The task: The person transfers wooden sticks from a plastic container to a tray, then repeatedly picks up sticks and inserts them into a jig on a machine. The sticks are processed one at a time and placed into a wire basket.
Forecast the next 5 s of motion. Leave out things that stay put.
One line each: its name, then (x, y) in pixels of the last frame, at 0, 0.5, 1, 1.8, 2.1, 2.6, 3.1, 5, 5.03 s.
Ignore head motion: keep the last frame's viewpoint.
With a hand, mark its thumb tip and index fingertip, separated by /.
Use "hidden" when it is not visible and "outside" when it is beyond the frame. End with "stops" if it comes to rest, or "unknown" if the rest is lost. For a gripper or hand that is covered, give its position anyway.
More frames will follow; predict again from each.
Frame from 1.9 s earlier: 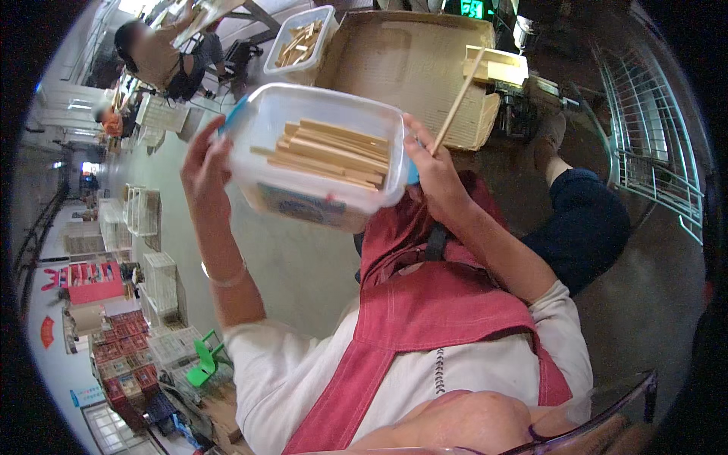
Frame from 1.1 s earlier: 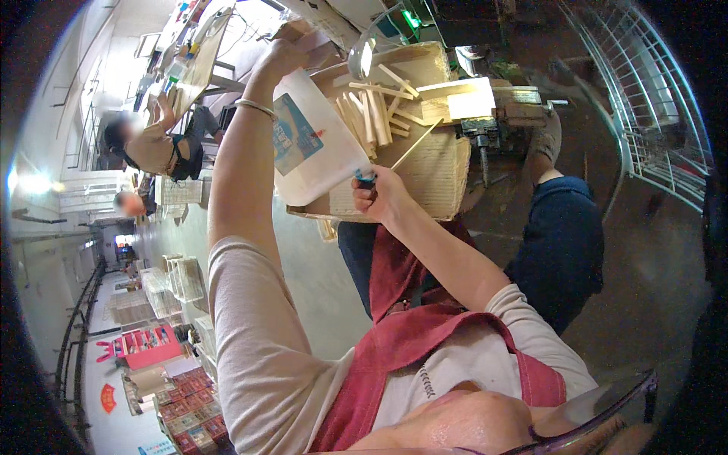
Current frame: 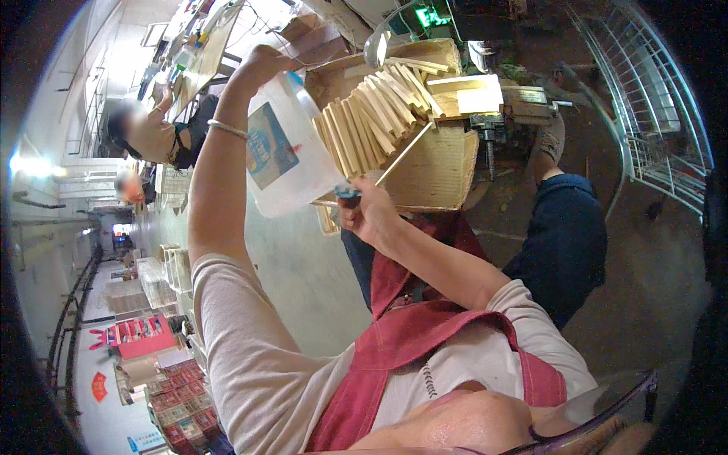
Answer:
clear plastic container with blue handles: (290, 146) (271, 163) (270, 176) (289, 71) (305, 58) (329, 52) (322, 75) stops
long thin wooden stick: (404, 154) (392, 158) (391, 156) (423, 126) (430, 122) (446, 116) (473, 105) (460, 98) (456, 98)
left hand: (294, 61)/(289, 64) (265, 76)/(262, 76) (225, 100)/(229, 94) (243, 108)/(252, 111) (279, 85)/(284, 91) (298, 79)/(304, 85) (292, 132)/(299, 136) (265, 157)/(263, 156) (276, 158)/(276, 157)
right hand: (354, 178)/(347, 188) (345, 190)/(341, 195) (344, 190)/(333, 189) (365, 154)/(369, 132) (374, 149)/(374, 132) (390, 139)/(385, 129) (415, 130)/(404, 126) (423, 133)/(413, 138) (420, 134)/(411, 140)

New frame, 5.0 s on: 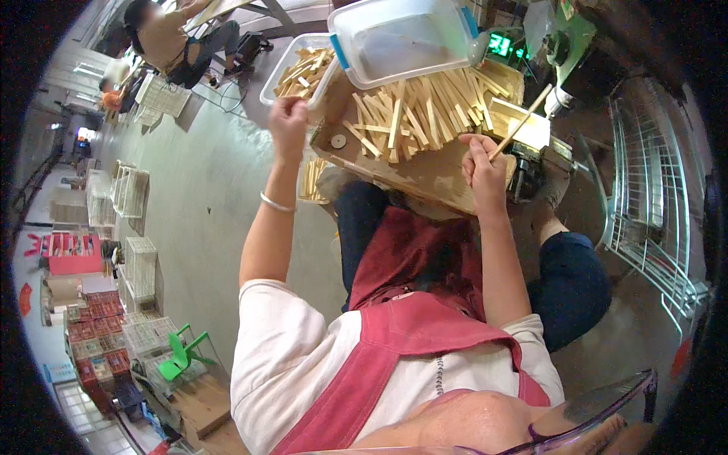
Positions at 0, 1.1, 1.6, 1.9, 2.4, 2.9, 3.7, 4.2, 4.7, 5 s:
clear plastic container with blue handles: (403, 40) (403, 40) (403, 40) (403, 40) (403, 40) (403, 40) (361, 11) (321, 25) (305, 37) (307, 34)
long thin wooden stick: (519, 124) (512, 127) (518, 123) (524, 125) (535, 152) (530, 109) (449, 182) (451, 175) (426, 240) (438, 222)
white plastic tub of short wood pieces: (303, 73) (295, 82) (258, 148) (235, 202) (339, 258) (333, 254) stops
shallow cardboard tray: (416, 133) (416, 133) (416, 133) (416, 133) (416, 133) (416, 133) (413, 123) (420, 119) (425, 122) (427, 122)
left hand: (303, 101)/(301, 100) (285, 95)/(289, 100) (233, 124)/(247, 118) (250, 222)/(255, 222) (360, 279)/(357, 278) (328, 255)/(328, 254) (316, 34)/(319, 37) (281, 66)/(285, 71) (294, 86)/(305, 84) (299, 86)/(308, 84)
right hand: (474, 139)/(462, 140) (466, 138)/(455, 141) (466, 137)/(455, 138) (469, 136)/(455, 136) (476, 154)/(464, 153) (476, 146)/(467, 150) (483, 171)/(481, 164) (493, 181)/(492, 176) (483, 234)/(478, 226) (495, 226)/(496, 226)

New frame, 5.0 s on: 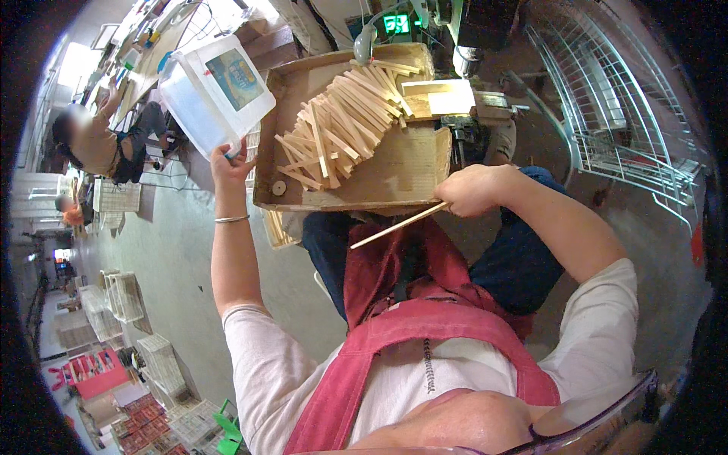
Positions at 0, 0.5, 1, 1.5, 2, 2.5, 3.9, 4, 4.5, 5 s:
clear plastic container with blue handles: (216, 94) (197, 122) (222, 126) stops
long thin wooden stick: (399, 225) (411, 213) (407, 220) (405, 220) (402, 228) (399, 228) (481, 158) (481, 158) (475, 158) (472, 160)
small bunch of flat wooden sticks: hidden hidden hidden hidden hidden (311, 125) (436, 214) (437, 216) (439, 219) (441, 221)
left hand: (229, 145)/(237, 139) (194, 167)/(198, 167) (210, 159)/(229, 172) (175, 175)/(174, 179) (310, 143)/(298, 156) (320, 137)/(292, 142) (430, 213)/(442, 207) (428, 212)/(440, 207) (436, 211)/(444, 211) (430, 213)/(445, 222)
right hand: (455, 208)/(457, 206) (460, 193)/(457, 188) (456, 193)/(445, 185) (458, 192)/(447, 184) (456, 195)/(449, 186) (455, 193)/(450, 185) (446, 200)/(443, 206) (446, 200)/(444, 208) (442, 200)/(445, 205) (443, 204)/(449, 206)

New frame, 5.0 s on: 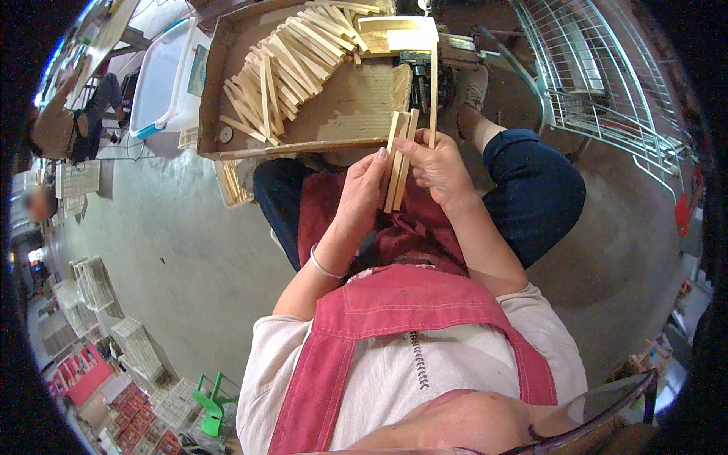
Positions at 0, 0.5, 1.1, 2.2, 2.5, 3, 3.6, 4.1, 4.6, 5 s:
long thin wooden stick: (433, 93) (433, 94) (418, 92) (302, 4) (274, 12) (250, 18) (258, 11) (282, 6) (338, 38) (413, 57)
pile of flat wooden sticks: (289, 66) (289, 66) (289, 66) (303, 71) (303, 73) (296, 71) (292, 61) (282, 51) stops
small bunch of flat wooden sticks: (398, 160) (397, 164) (396, 164) (242, 114) (258, 112) (265, 113) (283, 87) (279, 88) (346, 135) (361, 118)
left hand: (385, 152)/(402, 162) (386, 152)/(395, 155) (402, 168)/(404, 169) (243, 119)/(235, 124) (257, 114)/(258, 120) (265, 111)/(267, 117) (279, 88)/(273, 95) (274, 85)/(285, 85) (346, 127)/(360, 124) (364, 134)/(364, 141)
right hand: (399, 141)/(407, 144) (400, 143)/(406, 147) (397, 141)/(403, 148) (326, 21)/(344, 14) (300, 21)/(306, 16) (282, 18)/(282, 10) (289, 13)/(291, 8) (289, 48)/(293, 49) (334, 99)/(339, 108) (418, 92)/(403, 103)

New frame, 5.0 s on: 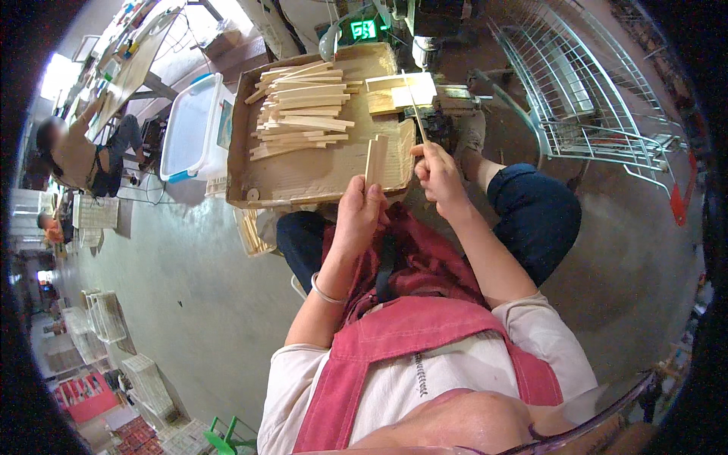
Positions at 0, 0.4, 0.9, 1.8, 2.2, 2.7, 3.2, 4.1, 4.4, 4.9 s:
long thin wooden stick: (415, 111) (428, 118) (423, 120) (424, 111) (426, 109) (429, 118) (431, 118) (427, 109) stops
small bunch of flat wooden sticks: (374, 171) (366, 142) (372, 130) (396, 84) (399, 81) (383, 84) (383, 84) (396, 81) (398, 81) (385, 83)
left hand: (378, 184)/(378, 191) (363, 160)/(355, 160) (362, 147)/(357, 146) (404, 95)/(394, 77) (404, 91)/(393, 72) (375, 111)/(346, 98) (379, 106)/(352, 96) (409, 91)/(392, 79) (409, 87)/(395, 76) (411, 86)/(406, 85)
right hand: (422, 144)/(410, 154) (427, 137)/(419, 139) (430, 140)/(421, 140) (439, 138)/(437, 124) (438, 136)/(437, 120) (439, 135)/(437, 121) stops

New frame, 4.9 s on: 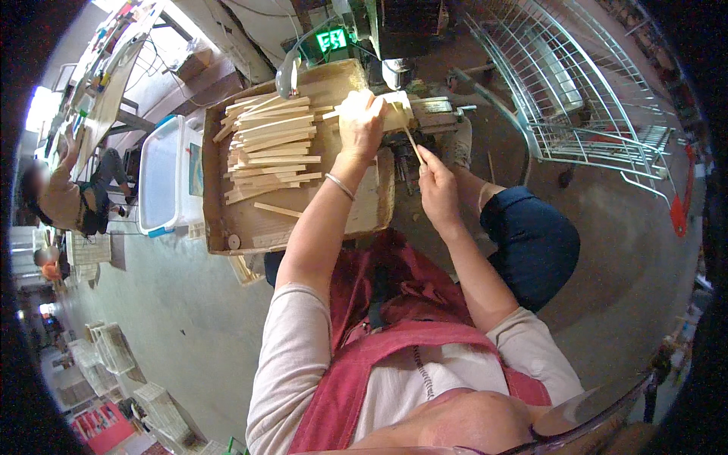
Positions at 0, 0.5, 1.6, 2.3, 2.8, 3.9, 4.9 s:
long thin wooden stick: (407, 134) (342, 122) (284, 44) hidden hidden hidden hidden
right hand: (422, 164)/(420, 149) (381, 130)/(395, 132) (340, 12)/outside outside outside outside outside

